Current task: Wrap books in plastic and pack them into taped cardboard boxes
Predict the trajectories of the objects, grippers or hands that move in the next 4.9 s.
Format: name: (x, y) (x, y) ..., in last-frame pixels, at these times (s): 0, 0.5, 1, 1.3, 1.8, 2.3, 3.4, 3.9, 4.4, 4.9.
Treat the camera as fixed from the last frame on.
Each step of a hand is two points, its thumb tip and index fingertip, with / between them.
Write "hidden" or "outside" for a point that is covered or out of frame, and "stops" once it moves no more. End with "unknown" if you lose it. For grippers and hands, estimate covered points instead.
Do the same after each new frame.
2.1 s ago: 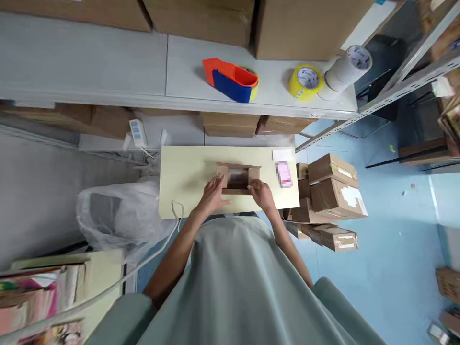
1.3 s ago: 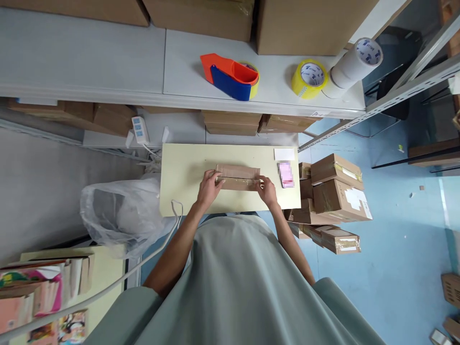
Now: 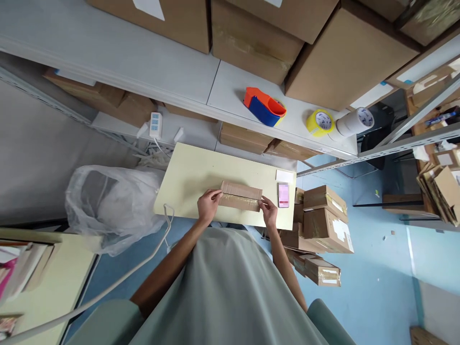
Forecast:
small cardboard box with white labels: (240, 196) (238, 196) (236, 196) (236, 196) (236, 196) (236, 196) (236, 196) (228, 192) stops
orange and blue tape dispenser: (264, 107) (264, 107) (264, 107) (258, 105) (252, 130) (238, 181) (239, 203) (225, 193) (224, 194) (224, 197)
left hand: (221, 193)/(222, 192) (219, 191)/(220, 191) (224, 160)/(226, 158) (218, 127)/(226, 126) (192, 153)/(198, 142) (195, 179)/(201, 164) (196, 189)/(202, 192) (217, 189)/(217, 194) (218, 193)/(219, 191) (224, 197)/(229, 184)
right hand: (260, 200)/(259, 198) (257, 200)/(255, 199) (267, 148)/(271, 140) (255, 111)/(264, 104) (247, 142)/(255, 130) (235, 191)/(240, 180) (231, 205)/(249, 209) (214, 192)/(237, 197) (213, 194)/(235, 197) (210, 197)/(234, 199)

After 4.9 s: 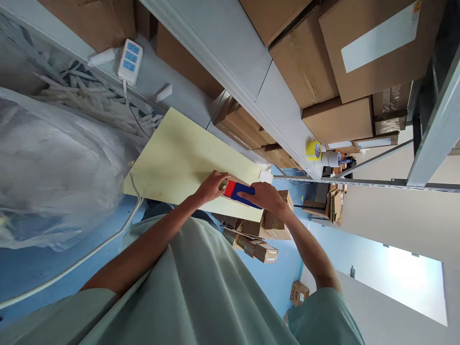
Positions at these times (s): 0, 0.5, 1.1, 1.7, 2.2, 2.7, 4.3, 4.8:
small cardboard box with white labels: (227, 185) (234, 190) (232, 191) (233, 192) (236, 190) (236, 191) (239, 193) (233, 187)
orange and blue tape dispenser: (243, 194) (254, 200) (248, 195) (249, 197) (274, 208) (261, 204) (261, 202) (258, 195)
left hand: (224, 189)/(231, 177) (223, 192)/(228, 181) (220, 190)/(223, 179) (226, 180)/(220, 178) (225, 179)/(219, 177) (224, 179)/(220, 178) (227, 182)/(224, 183) (218, 176)/(219, 177)
right hand: (235, 193)/(250, 197) (249, 198)/(259, 202) (247, 195)/(250, 193) (248, 196)/(249, 194) (272, 206)/(275, 210) (260, 203)/(262, 204) (259, 203)/(259, 208) (261, 192)/(251, 199)

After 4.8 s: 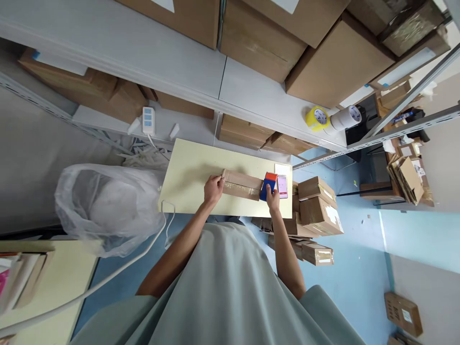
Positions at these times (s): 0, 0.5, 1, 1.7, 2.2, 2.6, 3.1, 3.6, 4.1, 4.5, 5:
small cardboard box with white labels: (241, 185) (216, 179) (220, 185) (221, 184) (218, 184) (217, 183) (216, 184) (216, 189) stops
orange and blue tape dispenser: (268, 186) (245, 190) (253, 195) (253, 202) (248, 198) (247, 197) (246, 196) (243, 203) (241, 205) (252, 186) (243, 175)
left hand: (223, 178)/(225, 180) (194, 191)/(195, 183) (218, 190)/(214, 175) (241, 181)/(239, 173) (240, 181)/(239, 172) (239, 181)/(239, 172) (239, 181)/(239, 172) (238, 183)/(240, 177) (234, 188)/(238, 182) (232, 187)/(236, 182) (235, 190)/(239, 185)
right hand: (269, 182)/(265, 193) (244, 190)/(244, 196) (253, 200)/(258, 193) (251, 209)/(254, 199) (247, 206)/(247, 195) (245, 205)/(246, 195) (243, 204)/(245, 193) (240, 211)/(243, 202) (241, 211)/(240, 205) (252, 191)/(251, 184) (246, 179)/(243, 174)

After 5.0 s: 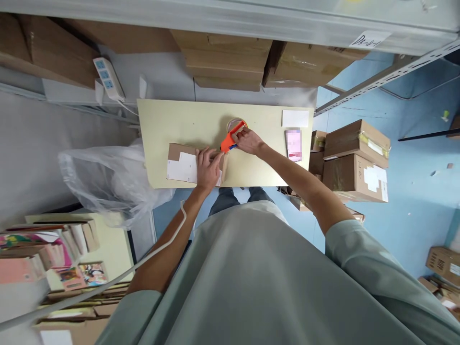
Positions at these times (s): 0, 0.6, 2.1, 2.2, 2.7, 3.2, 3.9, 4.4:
small cardboard box with white labels: (196, 165) (193, 172) (189, 166) (191, 163) (206, 155) stops
orange and blue tape dispenser: (233, 137) (222, 178) (226, 170) (226, 172) (237, 175) (253, 154) (250, 148) (246, 151)
left hand: (218, 162)/(225, 153) (210, 156)/(200, 148) (216, 167)/(212, 152) (221, 170)/(219, 156) (232, 174)/(236, 163) (233, 173)/(235, 163) (228, 172)/(235, 163) (226, 170)/(234, 160)
right hand: (236, 143)/(233, 134) (228, 181)/(223, 179) (234, 176)/(230, 174) (233, 179)/(229, 178) (243, 180)/(240, 179) (257, 162)/(260, 157) (253, 157)/(256, 149) (249, 160)/(247, 158)

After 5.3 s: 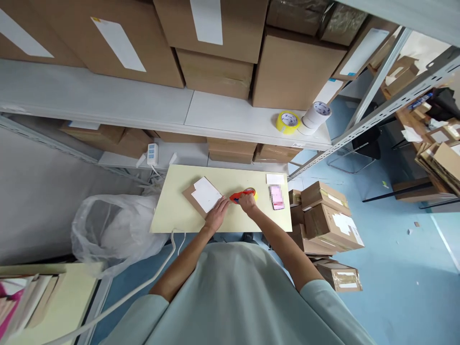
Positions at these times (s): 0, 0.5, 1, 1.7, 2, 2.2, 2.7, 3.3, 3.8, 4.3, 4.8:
small cardboard box with white labels: (204, 196) (201, 197) (203, 197) (199, 195) (199, 195) (199, 195) (207, 199) (233, 198) (241, 201) stops
orange and blue tape dispenser: (242, 196) (241, 193) (246, 191) (245, 137) (246, 115) (247, 117) stops
left hand: (221, 211)/(231, 201) (220, 209)/(230, 199) (221, 210)/(230, 201) (235, 156)/(236, 145) (232, 137)/(236, 126) (220, 150)/(224, 142) (203, 179)/(199, 174) (217, 191)/(217, 192) (223, 201)/(223, 207) (231, 202)/(225, 208) (230, 200)/(222, 204)

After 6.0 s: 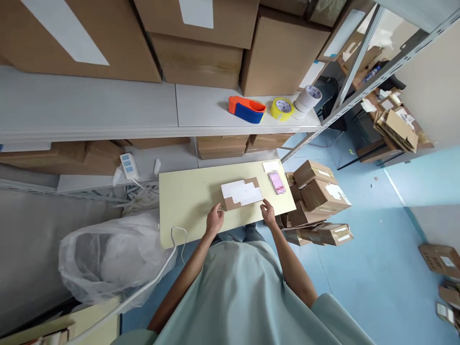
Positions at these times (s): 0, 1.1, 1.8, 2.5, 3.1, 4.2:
white label sheet: (271, 166) (271, 166) (271, 166) (274, 162) (281, 161) (292, 163)
left hand: (221, 211)/(223, 203) (266, 173)/(264, 170) (263, 174)/(259, 165) (272, 159)/(271, 164) (275, 170)/(275, 164) (280, 169)/(275, 170)
right hand: (259, 203)/(260, 199) (279, 172)/(278, 172) (277, 168)/(275, 168) (274, 168)/(274, 160) (288, 160)/(286, 164) (300, 164)/(297, 172)

